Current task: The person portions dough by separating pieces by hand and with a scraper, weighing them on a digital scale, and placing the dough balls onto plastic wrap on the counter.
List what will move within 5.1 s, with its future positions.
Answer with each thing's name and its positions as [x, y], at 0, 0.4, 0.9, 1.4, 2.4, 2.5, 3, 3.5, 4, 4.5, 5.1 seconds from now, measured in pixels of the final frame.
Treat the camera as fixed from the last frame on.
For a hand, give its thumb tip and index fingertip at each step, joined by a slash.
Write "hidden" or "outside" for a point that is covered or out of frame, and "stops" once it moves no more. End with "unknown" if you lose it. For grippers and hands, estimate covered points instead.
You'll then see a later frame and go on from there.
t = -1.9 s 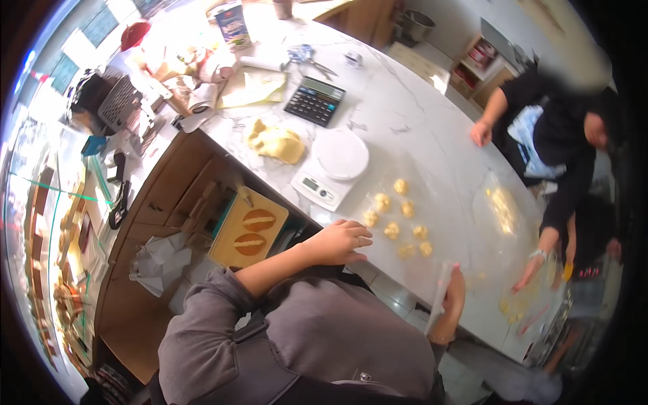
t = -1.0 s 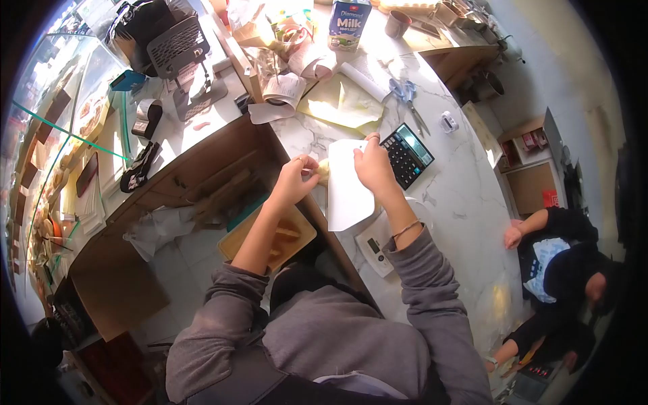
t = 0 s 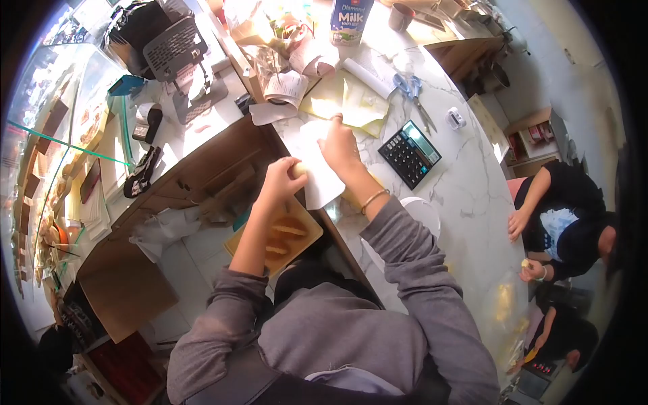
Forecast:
white plastic dough scraper: [320, 167] [477, 196] [484, 250] [474, 230] [328, 173] [331, 186] [500, 237] [504, 303] [501, 311] [486, 322] [480, 300]
large lump of yellow dough: [349, 194] [349, 194] [349, 194] [364, 192] [386, 207] stops
small dough portion: [298, 170] [392, 210] [419, 228] stops
left hand: [302, 175]/[301, 162] [403, 225]/[401, 208] [372, 196]/[377, 166] [326, 174]/[324, 160] [323, 178]/[320, 168] [324, 181]/[322, 174] [381, 213]/[377, 206] [424, 237]/[435, 228] [336, 180]/[340, 163] [352, 179]/[360, 168] [333, 172]/[328, 166]
right hand: [321, 140]/[336, 121] [499, 180]/[516, 169] [509, 247]/[524, 236] [499, 228]/[502, 215] [336, 168]/[348, 148] [338, 155]/[349, 136] [531, 235]/[535, 214] [527, 312]/[535, 299] [520, 324]/[529, 316] [504, 337]/[511, 332] [499, 313]/[511, 307]

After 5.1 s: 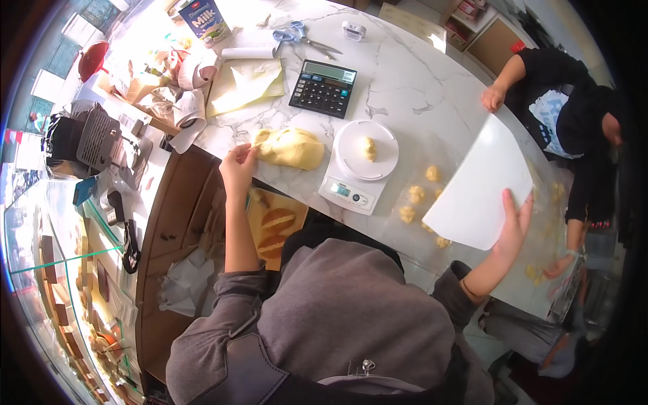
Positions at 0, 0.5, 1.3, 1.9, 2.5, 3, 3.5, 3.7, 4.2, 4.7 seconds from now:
white plastic dough scraper: [479, 187] [269, 170] [271, 164] [486, 212] [491, 212] [494, 220] [492, 232] [494, 237] [501, 255] [526, 289]
left hand: [254, 150]/[250, 147] [250, 160]/[246, 156] [237, 167]/[232, 165] [363, 146]/[369, 141] [318, 141]/[324, 126] [319, 136]/[328, 124] [325, 136]/[334, 126] [330, 134]/[338, 125] [357, 122]/[354, 113] [371, 148]/[376, 134]
right hand: [509, 191]/[521, 177] [272, 155]/[269, 129] [276, 146]/[286, 112] [512, 214]/[522, 202] [516, 217]/[525, 206] [519, 226]/[527, 216] [517, 237]/[525, 230] [517, 244]/[526, 238] [523, 265]/[532, 261] [535, 301]/[537, 291]

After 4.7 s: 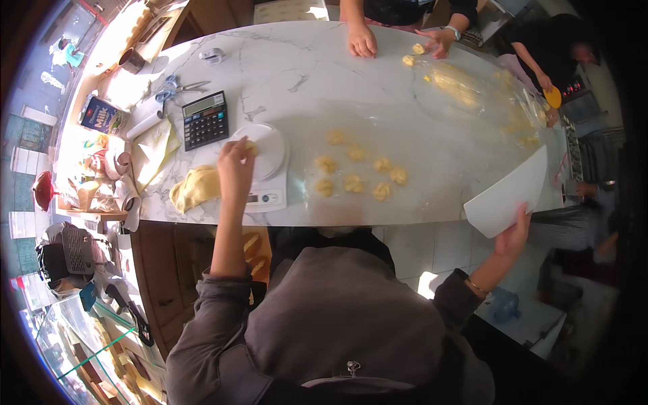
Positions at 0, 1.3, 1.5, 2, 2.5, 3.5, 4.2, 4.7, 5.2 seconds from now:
white plastic dough scraper: [506, 195] [483, 222] [474, 228] [474, 213] [253, 150] [156, 212] [176, 208] [160, 189] [178, 163]
small dough portion: [250, 149] [420, 193] stops
left hand: [248, 151]/[247, 137] [423, 207]/[425, 191] [415, 224]/[417, 214] [240, 252]/[243, 254] [183, 218]/[163, 194] [183, 211]/[170, 202] [184, 218]/[164, 203] [177, 210]/[169, 208] [181, 215]/[169, 206]
right hand: [523, 204]/[523, 191] [473, 204]/[451, 193] [462, 203]/[444, 200] [475, 187]/[469, 180] [259, 121]/[261, 92] [150, 203]/[146, 184] [159, 194]/[151, 173] [149, 176]/[144, 152] [169, 142]/[174, 117]

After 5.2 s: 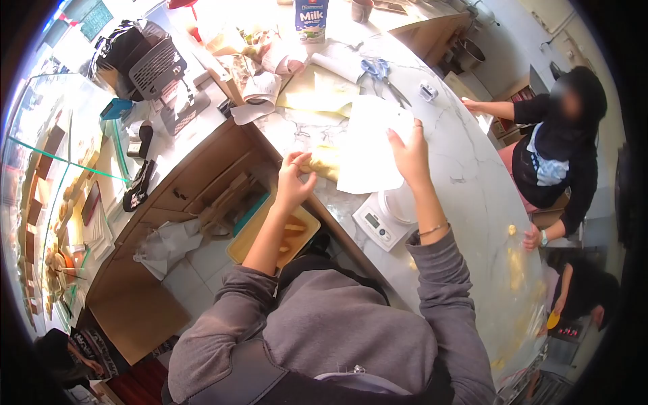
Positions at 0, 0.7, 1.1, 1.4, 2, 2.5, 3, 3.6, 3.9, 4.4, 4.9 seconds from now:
white plastic dough scraper: [373, 146] [360, 167] [321, 179] [309, 165] [475, 163] [487, 208] [484, 221] [497, 253] [496, 256] [496, 261] hidden
small dough portion: [305, 168] [323, 172] [308, 181] [297, 178] [384, 184] [407, 196] stops
left hand: [313, 172]/[312, 154] [332, 174]/[330, 161] [317, 181]/[313, 171] [297, 177]/[295, 172] [384, 191]/[390, 168] [343, 170]/[347, 150] [315, 174]/[314, 167] [348, 170]/[349, 163] [355, 169]/[354, 165] [385, 186]/[383, 179] [302, 176]/[306, 169]
right hand: [390, 130]/[407, 117] [368, 154]/[384, 133] [323, 164]/[330, 141] [313, 147]/[319, 128] [502, 156]/[508, 144] [514, 206]/[522, 194] [511, 221]/[517, 210] [523, 259]/[530, 250] unknown

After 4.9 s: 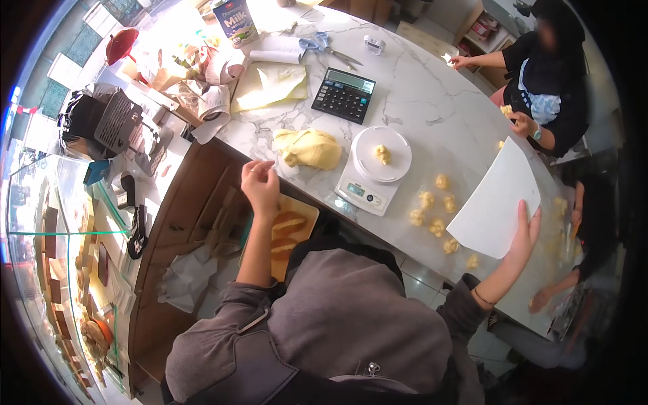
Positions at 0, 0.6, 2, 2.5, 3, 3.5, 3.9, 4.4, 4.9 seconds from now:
white plastic dough scraper: hidden hidden [374, 161] [290, 169] [258, 156] [439, 110] [476, 154] [320, 161] [287, 163]
left hand: [269, 169]/[271, 161] [294, 163]/[285, 155] [293, 152]/[292, 142] [276, 165]/[273, 158] [284, 162]/[279, 155] [353, 154]/[352, 144] [377, 156]/[386, 146] [282, 163]/[275, 146] [279, 160]/[276, 156]

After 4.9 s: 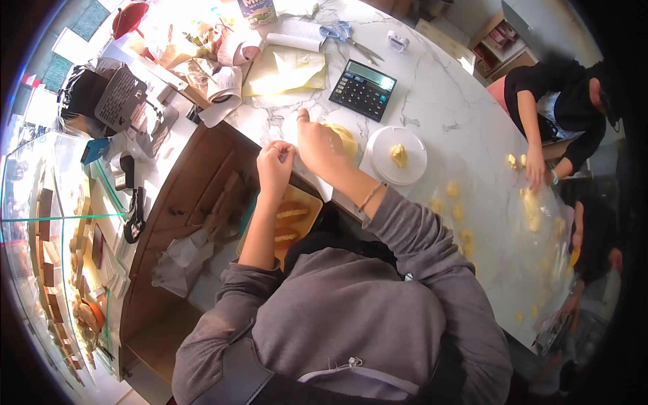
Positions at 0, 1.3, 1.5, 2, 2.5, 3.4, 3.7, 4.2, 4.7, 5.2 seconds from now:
white plastic dough scraper: [303, 157] [512, 212] [518, 215] [517, 220] [515, 225] [332, 170] [310, 165] [314, 148] [502, 228] [497, 240]
left hand: [292, 152]/[290, 147] [397, 162]/[410, 141] [322, 130]/[322, 112] [298, 143]/[292, 130] [296, 140]/[293, 131] [298, 151]/[291, 139] [294, 151]/[288, 141] [291, 152]/[287, 150] [403, 158]/[407, 152] [385, 144]/[390, 130]
right hand: [303, 140]/[307, 112] [539, 217]/[545, 207] [545, 222]/[551, 213] unknown

